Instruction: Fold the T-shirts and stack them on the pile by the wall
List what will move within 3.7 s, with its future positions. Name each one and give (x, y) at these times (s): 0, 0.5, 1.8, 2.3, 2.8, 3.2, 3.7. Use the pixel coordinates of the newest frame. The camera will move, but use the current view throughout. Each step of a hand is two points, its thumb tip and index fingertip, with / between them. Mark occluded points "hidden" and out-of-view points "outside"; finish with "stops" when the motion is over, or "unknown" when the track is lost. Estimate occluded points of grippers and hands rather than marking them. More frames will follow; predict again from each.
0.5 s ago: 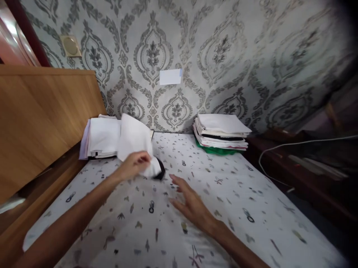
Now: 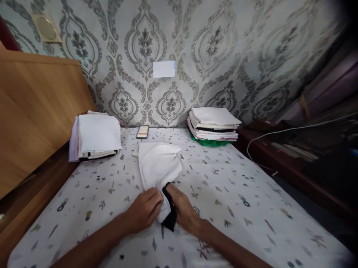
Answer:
white printed T-shirt with black sleeves: (159, 175) (160, 179) (208, 166) (158, 206) (158, 207) (156, 204) (155, 192)
left hand: (160, 204)/(161, 209) (158, 202)/(158, 205) (88, 141)/(95, 135) (129, 161)/(128, 156) (118, 164)/(119, 166) (118, 143)/(117, 146) (130, 141)/(129, 139)
right hand: (166, 202)/(164, 201) (167, 208)/(160, 190) unknown

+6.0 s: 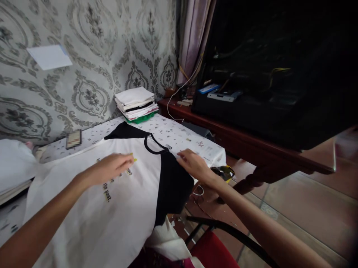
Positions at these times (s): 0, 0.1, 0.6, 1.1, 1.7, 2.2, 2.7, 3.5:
white printed T-shirt with black sleeves: (109, 190) (108, 189) (114, 182) (119, 186) (119, 189) (117, 191) (117, 187) (118, 187)
left hand: (130, 164)/(132, 167) (138, 145)/(140, 147) (149, 132)/(152, 132) unknown
right hand: (179, 159)/(177, 159) (174, 155)/(174, 154) (174, 151)/(175, 151) (172, 148)/(171, 146) (127, 151)/(124, 147) (127, 151)/(125, 146) (141, 136)/(141, 134) (131, 132)/(130, 130)

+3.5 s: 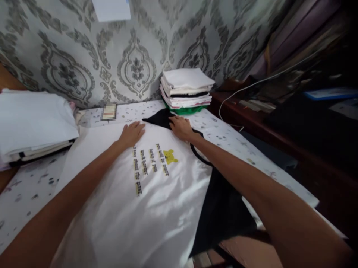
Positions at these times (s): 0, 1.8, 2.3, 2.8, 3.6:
white printed T-shirt with black sleeves: (140, 179) (142, 193) (141, 193) (137, 191) (140, 185)
left hand: (144, 131)/(145, 125) outside outside (73, 239)/(86, 213) (83, 179)/(83, 166)

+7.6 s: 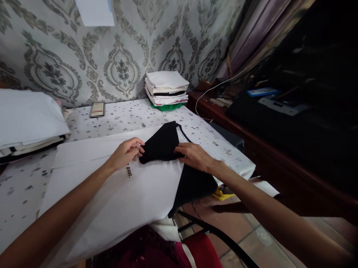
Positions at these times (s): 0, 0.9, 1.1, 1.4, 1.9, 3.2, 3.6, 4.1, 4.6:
left hand: (138, 150)/(144, 146) (57, 161)/(68, 157) (47, 155)/(57, 153) (49, 144)/(54, 142) (92, 154)/(95, 149) (75, 148)/(82, 145) (87, 152)/(88, 143) (80, 152)/(81, 143) (69, 164)/(80, 163)
right hand: (179, 157)/(174, 154) (150, 137)/(149, 131) (151, 137)/(150, 131) (75, 155)/(75, 144) (60, 138)/(64, 144) (126, 152)/(124, 155) (156, 130)/(157, 125) (164, 128)/(166, 121) (141, 151)/(134, 147)

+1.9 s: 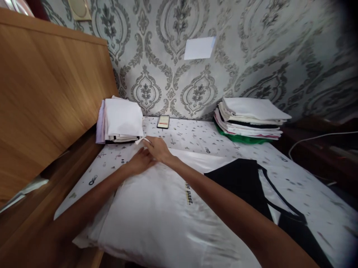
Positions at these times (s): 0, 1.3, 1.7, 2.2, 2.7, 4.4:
white printed T-shirt with black sleeves: (185, 203) (184, 206) (179, 202) (180, 203) (184, 205) (189, 212)
left hand: (157, 162)/(159, 157) (145, 150)/(148, 149) (151, 157)/(151, 148) (148, 155)/(148, 147) (140, 163)/(145, 164) outside
right hand: (144, 140)/(143, 145) (190, 175)/(187, 177) (225, 163)/(227, 156) (238, 164)/(240, 156) (207, 181)/(198, 173) outside

